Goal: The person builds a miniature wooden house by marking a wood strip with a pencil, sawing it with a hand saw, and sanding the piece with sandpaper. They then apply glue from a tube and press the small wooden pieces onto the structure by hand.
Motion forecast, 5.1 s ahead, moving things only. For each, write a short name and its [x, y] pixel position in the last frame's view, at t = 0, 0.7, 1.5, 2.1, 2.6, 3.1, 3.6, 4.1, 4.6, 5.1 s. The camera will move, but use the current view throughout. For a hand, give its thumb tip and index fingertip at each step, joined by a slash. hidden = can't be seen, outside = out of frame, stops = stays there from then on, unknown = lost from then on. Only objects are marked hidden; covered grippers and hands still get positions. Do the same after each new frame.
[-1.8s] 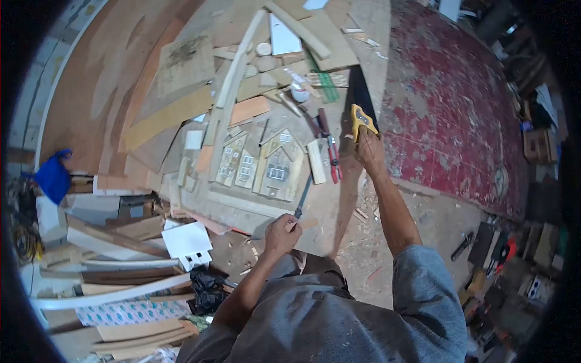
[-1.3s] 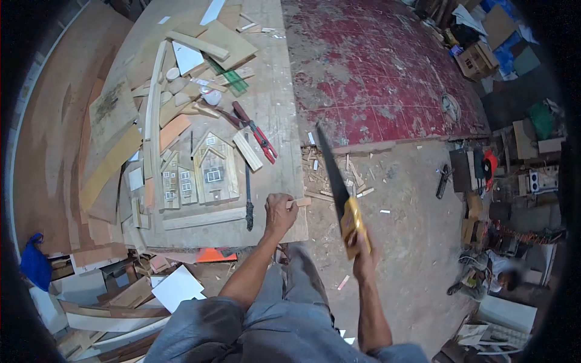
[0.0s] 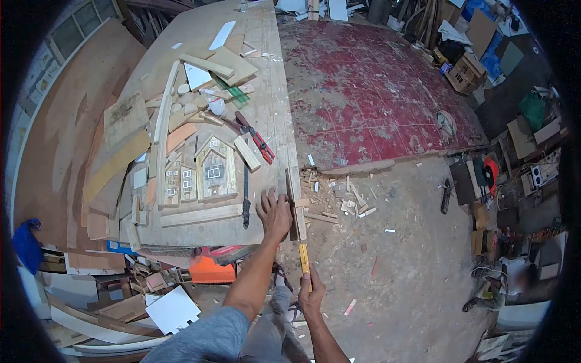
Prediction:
hand saw with yellow handle: [300, 234] [300, 250] [313, 281] [310, 235] [310, 247] [317, 284] [310, 216] [307, 218] [321, 289] [311, 228]
small thin wood strip: [300, 203] [300, 203] [301, 201] [309, 207] [309, 207] [308, 207] [312, 209] stops
left hand: [286, 206]/[284, 198] [288, 205]/[284, 197] [292, 205]/[285, 198] [297, 209]/[291, 202] stops
right hand: [307, 274]/[309, 264] [306, 282]/[309, 270] [321, 317]/[325, 307] [313, 273]/[319, 262] [314, 284]/[320, 272] [323, 323]/[330, 312] [317, 252]/[322, 242] [313, 255]/[319, 244] [328, 327]/[332, 317] [316, 263]/[322, 252]

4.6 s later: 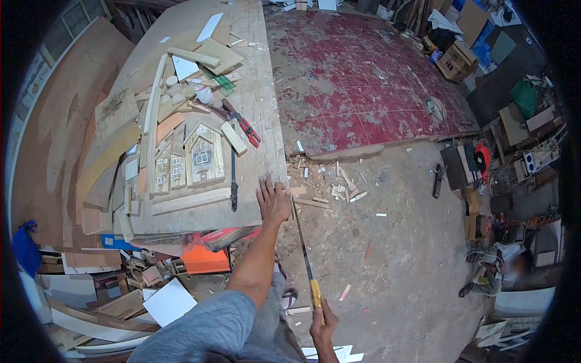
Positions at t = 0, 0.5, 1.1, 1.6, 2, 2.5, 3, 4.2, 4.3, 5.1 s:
hand saw with yellow handle: [309, 267] [297, 204] [295, 222] [294, 206] [296, 230] [297, 226] [295, 222] [296, 231] [295, 207] [298, 241]
right hand: [319, 308]/[323, 297] [303, 241]/[309, 231] [301, 257]/[306, 246] [301, 253]/[307, 241] [302, 273]/[307, 261] [302, 266]/[308, 254] [297, 264]/[303, 251] [303, 270]/[309, 257] [299, 243]/[305, 231] [302, 277]/[308, 265]

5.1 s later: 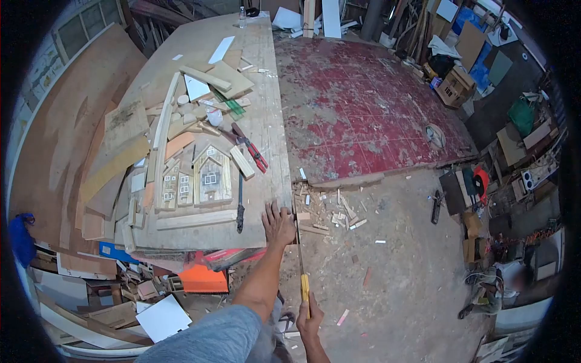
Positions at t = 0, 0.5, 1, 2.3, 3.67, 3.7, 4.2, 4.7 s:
hand saw with yellow handle: [301, 263] [313, 294] [298, 211] [306, 221] [300, 240] [300, 234] [301, 264] [299, 233]
right hand: [305, 298]/[310, 286] [320, 335]/[324, 324] [306, 245]/[311, 235] [314, 258]/[319, 247] [305, 277]/[309, 266] [304, 270]/[308, 259] [305, 293]/[310, 282] [305, 272]/[308, 261]

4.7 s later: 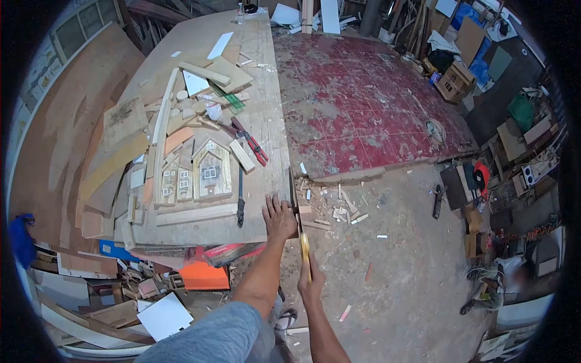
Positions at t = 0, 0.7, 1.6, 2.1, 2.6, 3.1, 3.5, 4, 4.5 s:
hand saw with yellow handle: [300, 226] [304, 246] [301, 223] [334, 291] [341, 227] [271, 115] [263, 111] stops
red-handled cutting pliers: [251, 142] [251, 142] [251, 142] [251, 142] [251, 142] [251, 142] [250, 139] [279, 203] [271, 206]
small thin wood strip: [303, 210] [303, 209] [303, 209] [302, 208] [287, 202] [266, 181] [261, 175] [264, 182] [267, 187]
left hand: [290, 213]/[285, 204] [293, 212]/[286, 204] [293, 210]/[286, 203] [292, 213]/[286, 204] [290, 214]/[284, 206] [270, 199]/[264, 194] [264, 201]/[263, 192] stops
right hand: [307, 266]/[310, 255] [311, 283]/[316, 271] [307, 261]/[313, 249] [340, 333]/[349, 321] [344, 271]/[352, 253] [272, 136]/[267, 120] [255, 149]/[262, 144] [279, 211]/[282, 207] [273, 217]/[278, 213]

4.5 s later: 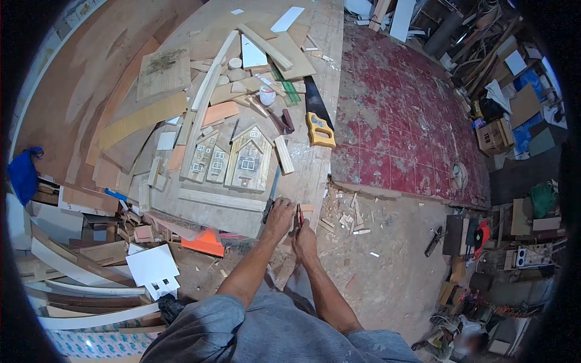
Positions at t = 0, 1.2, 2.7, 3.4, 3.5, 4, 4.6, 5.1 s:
red-handled cutting pliers: [300, 218] [301, 225] [314, 181] stops
folded dark red sandpaper: [280, 123] [280, 123] [280, 123] [315, 149] [327, 149] [317, 162] [257, 165] [252, 178]
left hand: [294, 213]/[294, 204] [292, 210]/[292, 208] [226, 283]/[220, 281] [309, 155]/[296, 147] [343, 161]/[328, 135] [298, 193]/[306, 156] [222, 172]/[249, 164] [214, 185]/[235, 174]
right hand: [297, 229]/[303, 226] [298, 243]/[305, 237] [283, 123]/[287, 107] [326, 141]/[326, 109] [337, 138]/[343, 108] [319, 166]/[333, 145] [250, 195]/[259, 163] [241, 214]/[251, 185]

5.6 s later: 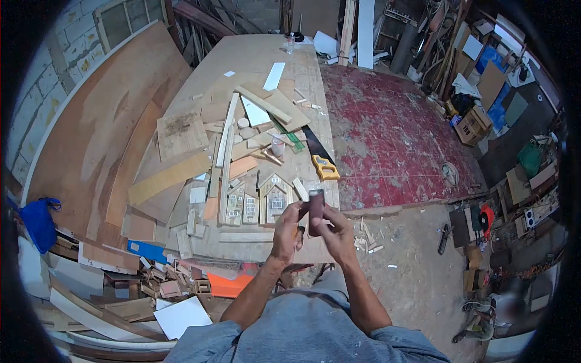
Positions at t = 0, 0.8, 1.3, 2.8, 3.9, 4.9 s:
folded dark red sandpaper: [315, 211] [329, 229] [366, 219] [404, 194] [392, 199] [394, 185]
tiny cut wood piece: hidden [319, 224] [358, 207] [389, 193] [384, 188] [395, 202]
left hand: [293, 208]/[303, 204] [321, 226]/[317, 220] [357, 204]/[356, 206] [391, 192]/[387, 195] [385, 190]/[381, 190] [394, 200]/[395, 202]
right hand: [316, 221]/[316, 207] [336, 232]/[329, 224] [371, 223]/[365, 214] [410, 196]/[401, 189] [399, 197]/[390, 193] [395, 195]/[396, 181]

